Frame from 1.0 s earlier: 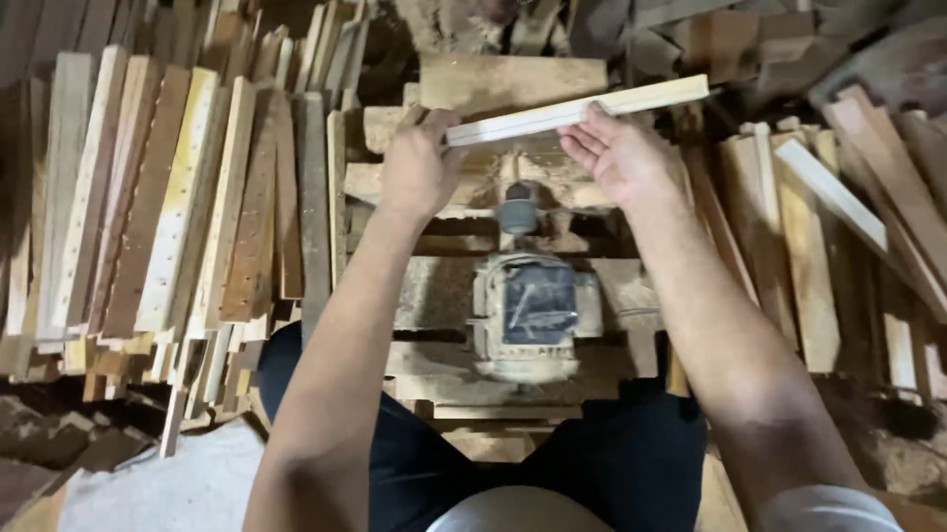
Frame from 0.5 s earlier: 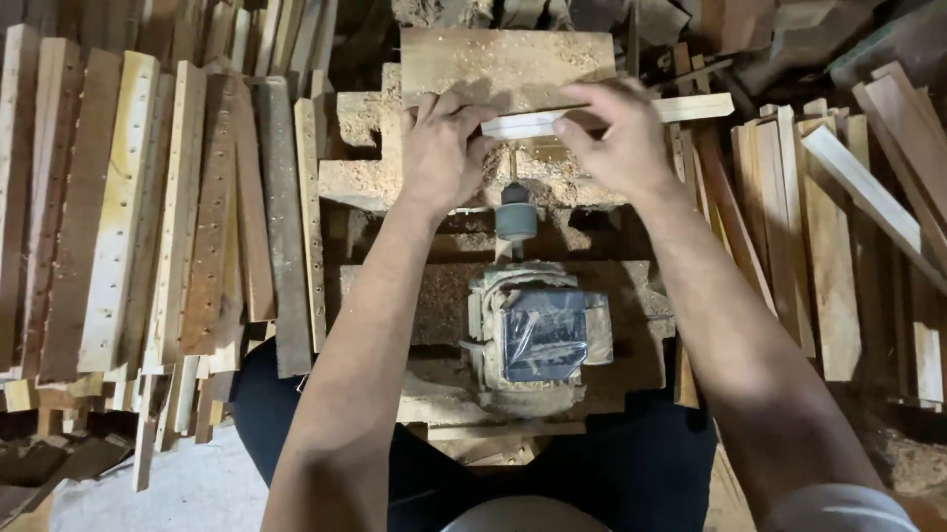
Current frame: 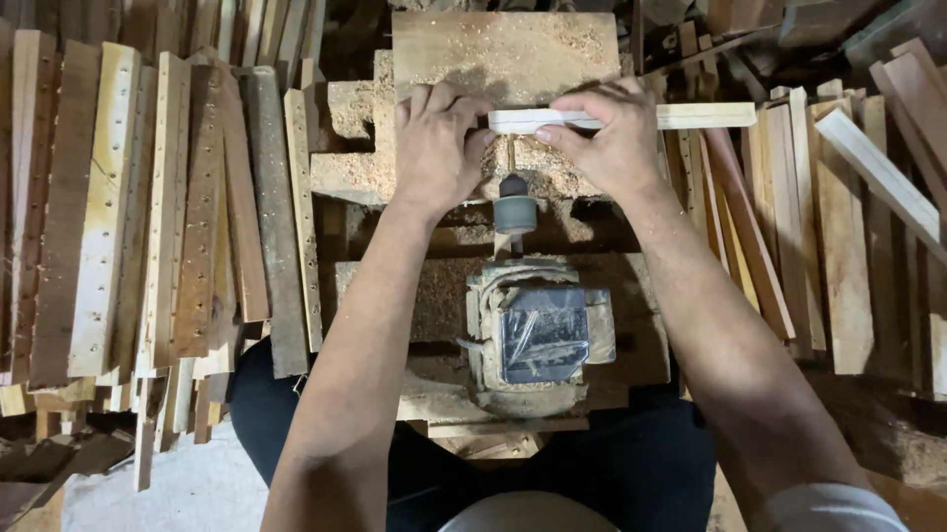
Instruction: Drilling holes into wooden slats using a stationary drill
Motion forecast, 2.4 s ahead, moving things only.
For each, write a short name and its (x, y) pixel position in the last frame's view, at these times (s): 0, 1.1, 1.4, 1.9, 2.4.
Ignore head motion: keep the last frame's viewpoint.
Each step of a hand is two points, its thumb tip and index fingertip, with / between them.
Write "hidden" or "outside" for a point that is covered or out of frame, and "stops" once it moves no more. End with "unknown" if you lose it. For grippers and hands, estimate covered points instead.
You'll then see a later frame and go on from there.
pale wooden slats held together: (621, 118) (601, 116) (601, 118) (600, 122) (584, 119)
left hand: (492, 134)/(487, 110) (490, 134)/(473, 94) (484, 137)/(481, 114) stops

